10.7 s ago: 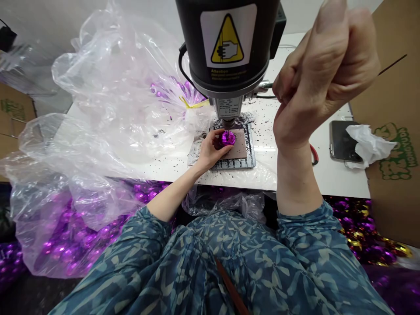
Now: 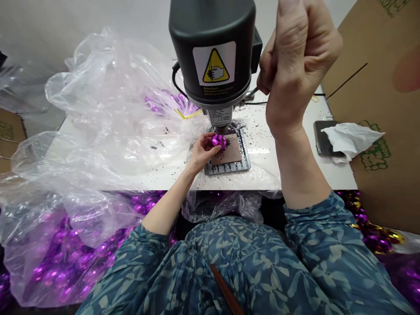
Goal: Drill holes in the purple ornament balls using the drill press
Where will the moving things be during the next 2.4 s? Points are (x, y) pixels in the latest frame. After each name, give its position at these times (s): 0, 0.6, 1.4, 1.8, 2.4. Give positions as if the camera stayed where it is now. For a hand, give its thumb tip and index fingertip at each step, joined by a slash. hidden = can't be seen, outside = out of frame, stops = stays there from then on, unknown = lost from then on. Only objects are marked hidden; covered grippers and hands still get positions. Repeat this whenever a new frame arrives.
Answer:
drill press feed lever: (256, 89) (256, 89) (254, 101) (255, 106) (254, 85)
left hand: (221, 146)/(215, 135) (229, 155)/(221, 139) (230, 153)/(220, 139) (230, 153)/(221, 139) (228, 155)/(217, 144)
right hand: outside/(277, 56) (325, 2)/(286, 57) (283, 88)/(277, 122) (265, 122)/(269, 136) outside/(286, 37)

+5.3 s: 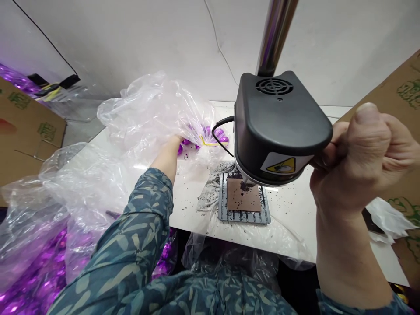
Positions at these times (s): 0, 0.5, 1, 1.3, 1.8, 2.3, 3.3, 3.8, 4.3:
drill press feed lever: (311, 162) (307, 163) (304, 167) (303, 170) (300, 171) (302, 172) hidden hidden hidden
purple ornament ball: hidden (180, 161) (182, 171) (199, 179) (228, 190) (237, 188) (237, 187) (241, 192) (241, 192)
purple ornament ball: hidden (167, 180) (160, 191) stops

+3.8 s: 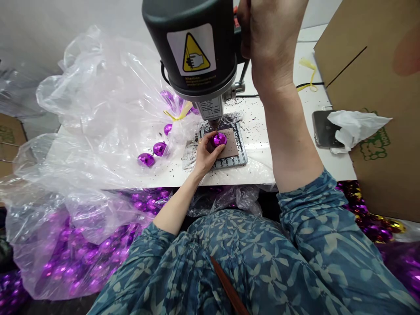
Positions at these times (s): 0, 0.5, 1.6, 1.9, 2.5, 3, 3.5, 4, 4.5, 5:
drill press feed lever: hidden hidden (243, 93) (243, 98) (241, 90) (239, 82) (234, 85) (236, 87) (243, 86) (242, 86)
purple ornament ball: (220, 140) (220, 140) (219, 139) (219, 140) (223, 197) hidden hidden hidden hidden hidden
purple ornament ball: (159, 149) (159, 149) (159, 149) (159, 149) (159, 149) (162, 146) (169, 145) (208, 151) (214, 139) (218, 139)
left hand: (226, 146)/(216, 133) (225, 146)/(215, 134) (225, 147)/(215, 134) (225, 147)/(216, 134) (227, 205)/(226, 195) (169, 148)/(165, 141) (172, 144)/(173, 142) (206, 155)/(203, 141) (220, 147)/(209, 131) (225, 146)/(214, 130)

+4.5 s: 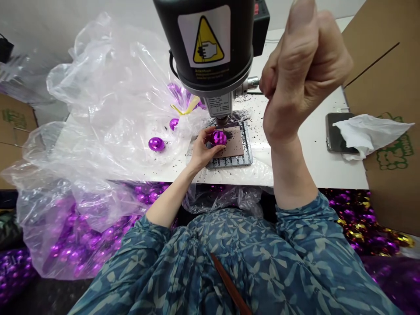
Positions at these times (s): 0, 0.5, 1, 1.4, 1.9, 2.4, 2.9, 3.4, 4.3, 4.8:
drill press feed lever: (259, 83) (258, 83) (258, 82) (256, 87) (256, 93) (254, 82) (248, 77) (247, 78) (254, 81) (254, 84)
purple ornament ball: (220, 137) (224, 137) (226, 138) (226, 137) (225, 138) (221, 158) hidden hidden hidden hidden
purple ornament ball: (175, 124) (175, 124) (175, 124) (175, 124) (175, 124) (175, 124) (175, 124) (158, 120) (222, 135) (225, 138)
left hand: (225, 146)/(215, 128) (231, 145)/(220, 128) (232, 145)/(222, 131) (231, 145)/(221, 132) (231, 146)/(221, 132) (231, 165)/(219, 153) (177, 145)/(177, 140) (159, 114)/(151, 110) (225, 142)/(216, 132) (232, 149)/(222, 131)
right hand: (302, 22)/(256, 39) (299, 28)/(259, 32) (297, 22)/(251, 44) (288, 67)/(269, 110) (267, 110)/(275, 132) unknown

